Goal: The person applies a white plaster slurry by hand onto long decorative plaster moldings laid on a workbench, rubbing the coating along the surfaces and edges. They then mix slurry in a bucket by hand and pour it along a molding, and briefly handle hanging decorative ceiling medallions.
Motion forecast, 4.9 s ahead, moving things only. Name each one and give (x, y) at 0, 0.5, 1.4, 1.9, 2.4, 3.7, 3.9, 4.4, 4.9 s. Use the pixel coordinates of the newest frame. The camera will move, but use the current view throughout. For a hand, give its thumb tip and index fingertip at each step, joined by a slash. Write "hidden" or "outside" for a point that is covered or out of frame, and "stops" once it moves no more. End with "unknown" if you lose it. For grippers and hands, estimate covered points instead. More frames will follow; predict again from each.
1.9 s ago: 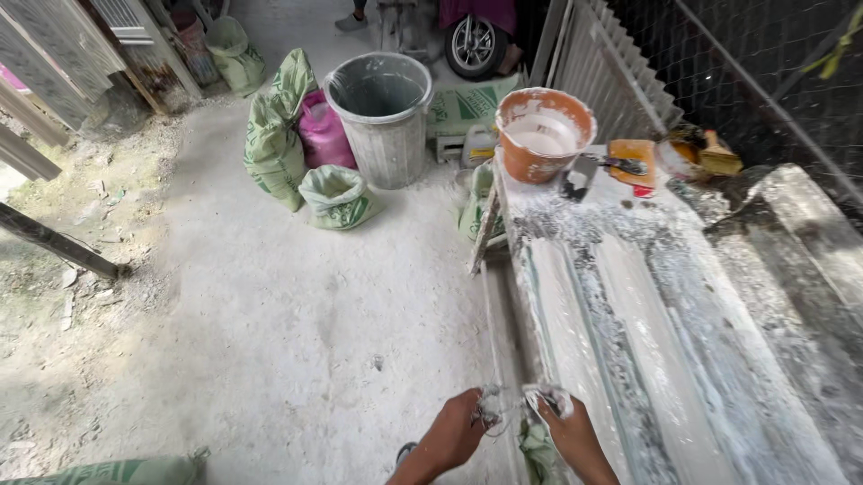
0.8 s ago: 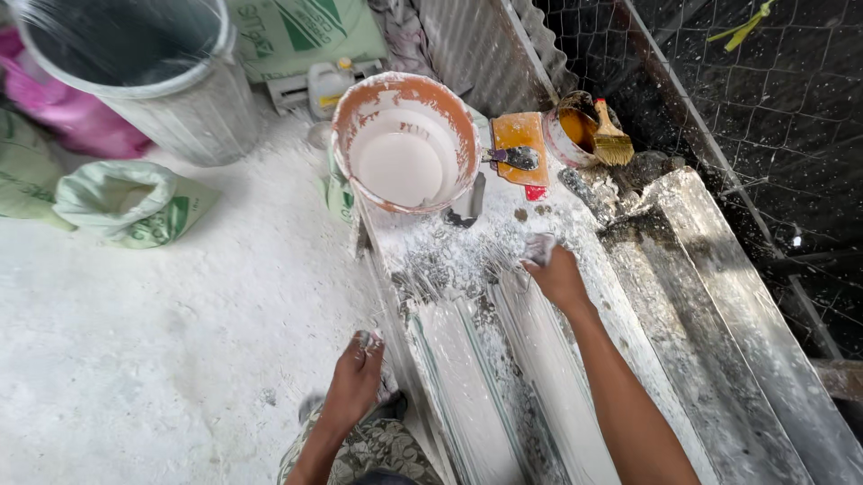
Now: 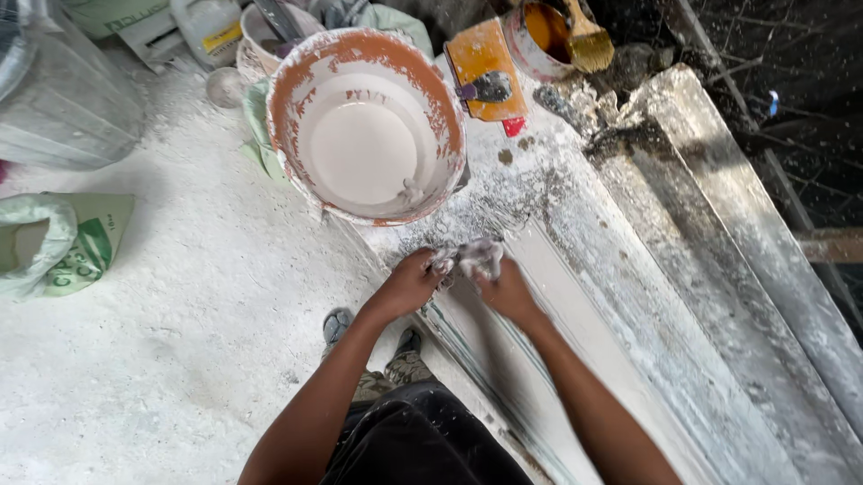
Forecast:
left hand: (441, 269)/(442, 264) (441, 280)/(437, 270) (426, 278)/(428, 266) (415, 281)/(411, 263) (415, 324)/(426, 312) (466, 378)/(455, 360) (475, 375)/(464, 359) (431, 332)/(429, 315) (439, 329)/(445, 307)
right hand: (476, 269)/(471, 253) (429, 305)/(445, 275) (487, 296)/(488, 287) (460, 310)/(466, 303) (459, 312)/(465, 304) (550, 421)/(554, 418) (567, 451)/(571, 451) (469, 306)/(472, 296) (465, 285)/(468, 278)

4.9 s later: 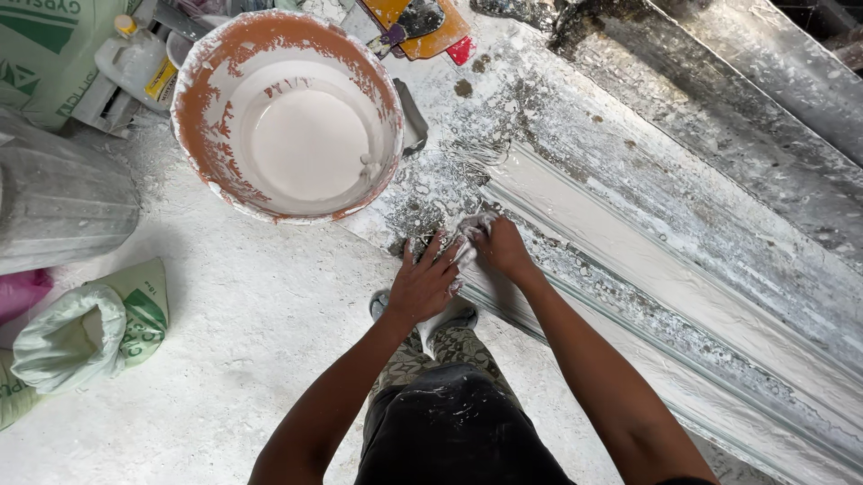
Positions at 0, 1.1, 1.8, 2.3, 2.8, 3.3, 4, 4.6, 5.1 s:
left hand: (458, 284)/(458, 260) (416, 280)/(406, 260) (431, 300)/(418, 279) (466, 290)/(459, 275) (451, 280)/(445, 273) (441, 274)/(430, 257) (533, 321)/(531, 287) (453, 154)/(453, 145) (478, 149)/(470, 143)
right hand: (471, 231)/(472, 223) (473, 293)/(472, 272) (437, 283)/(445, 283) (497, 281)/(496, 269) (451, 268)/(467, 241) (548, 330)/(571, 315) (614, 334)/(615, 314) (518, 182)/(510, 164) (492, 169)/(489, 160)

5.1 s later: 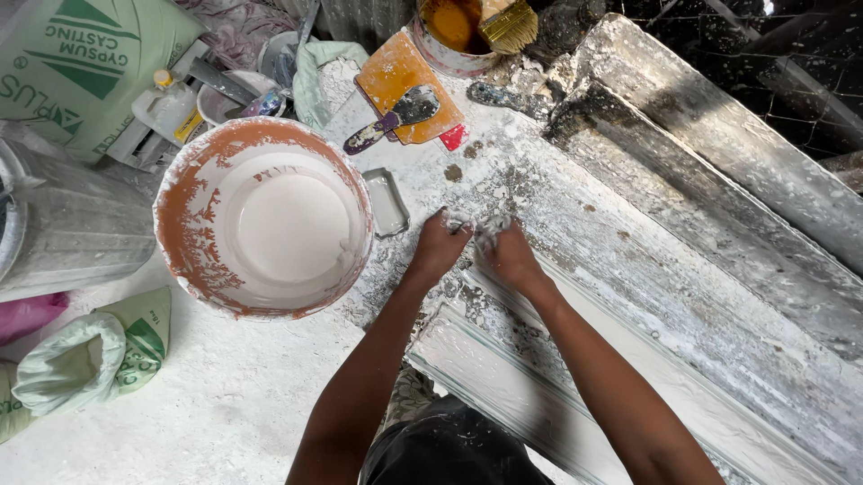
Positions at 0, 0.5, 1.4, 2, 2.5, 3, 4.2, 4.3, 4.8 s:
left hand: (470, 228)/(465, 220) (462, 239)/(445, 221) (458, 251)/(453, 235) (458, 281)/(468, 276) (487, 291)/(487, 270) (514, 311)/(510, 283) (478, 280)/(481, 256) (469, 262)/(470, 243) (478, 283)/(476, 265)
right hand: (485, 247)/(484, 236) (469, 261)/(480, 248) (502, 259)/(512, 245) (504, 270)/(519, 257) (531, 291)/(538, 290) (595, 326)/(602, 318) (493, 249)/(503, 229) (481, 254)/(493, 232) (552, 317)/(579, 300)

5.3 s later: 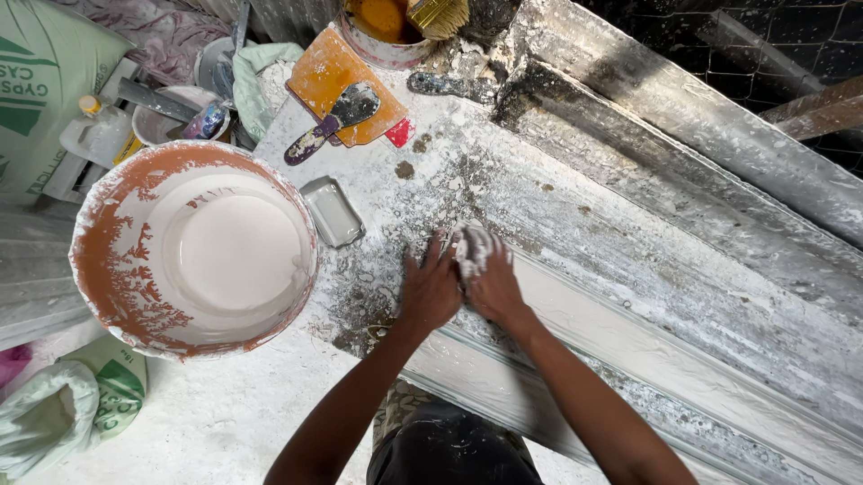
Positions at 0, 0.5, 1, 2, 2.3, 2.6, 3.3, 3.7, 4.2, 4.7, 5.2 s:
orange plaster bucket: (194, 249) (194, 249) (194, 249) (194, 249) (194, 249) (194, 249) (194, 249) (194, 249) (194, 249) (194, 249) (245, 224)
left hand: (467, 283)/(454, 269) (448, 275)/(444, 257) (485, 327)/(470, 312) (418, 401)/(405, 390) (436, 394)/(419, 381) (457, 357)/(440, 334) (453, 257)/(439, 238) (432, 261)/(417, 244) (468, 255)/(453, 231) (292, 286)/(251, 265) (166, 217)/(133, 202)
right hand: (465, 263)/(468, 234) (516, 301)/(540, 288) (566, 325)/(569, 286) (438, 235)/(430, 220) (464, 224)/(458, 215) (494, 235)/(490, 225) (528, 205)/(515, 210) (476, 165)/(462, 167) (534, 172)/(511, 182) (451, 169)/(432, 155) (249, 235)/(258, 195)

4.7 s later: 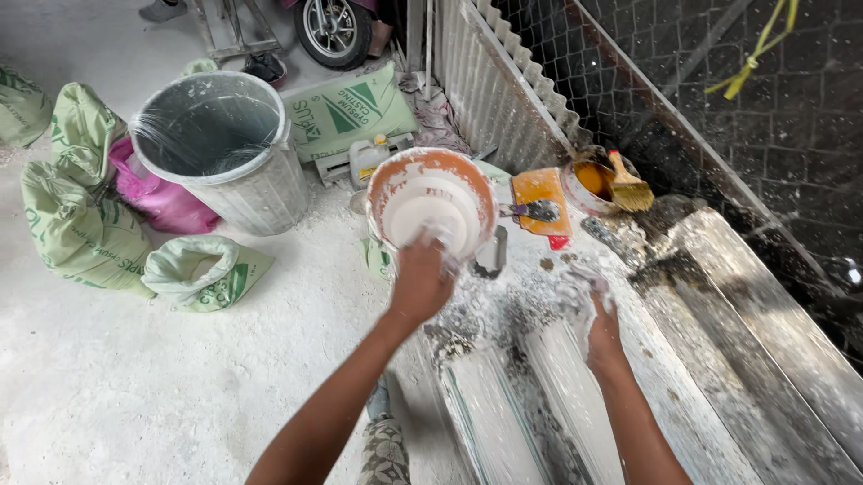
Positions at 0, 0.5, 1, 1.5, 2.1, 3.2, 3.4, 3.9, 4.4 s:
orange plaster bucket: (430, 209) (446, 230) stops
left hand: (452, 271)/(444, 242) (411, 201)/(402, 185) (411, 201)/(399, 192) (412, 201)/(399, 191) (412, 200)/(399, 189) (414, 207)/(403, 199) (414, 202)/(401, 192) stops
right hand: (590, 289)/(580, 275) (423, 249)/(443, 235) (463, 282)/(465, 284) (463, 293)/(466, 289) (465, 273)/(467, 270) (445, 265)/(450, 268) (436, 300)/(436, 298) (471, 270)/(467, 256) (445, 291)/(448, 296)

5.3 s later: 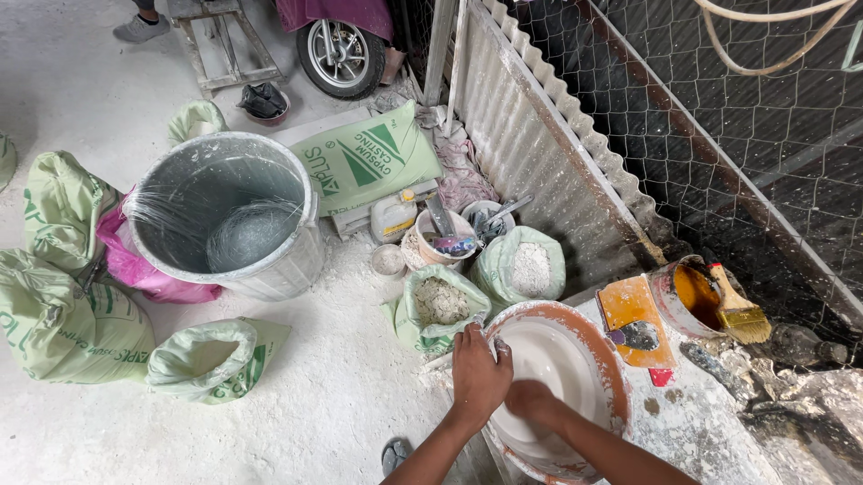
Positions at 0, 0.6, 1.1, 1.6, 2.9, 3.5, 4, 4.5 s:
left hand: (500, 344)/(479, 325) (499, 343)/(478, 324) (500, 345)/(476, 323) (500, 346)/(478, 327) (506, 356)/(482, 340) (498, 368)/(485, 346) stops
right hand: (505, 395)/(504, 397) (505, 410)/(502, 413) (496, 405)/(497, 408) (493, 392)/(495, 396) (526, 421)/(522, 418) (543, 429)/(543, 426) (515, 438)/(516, 440) (535, 404)/(541, 403)

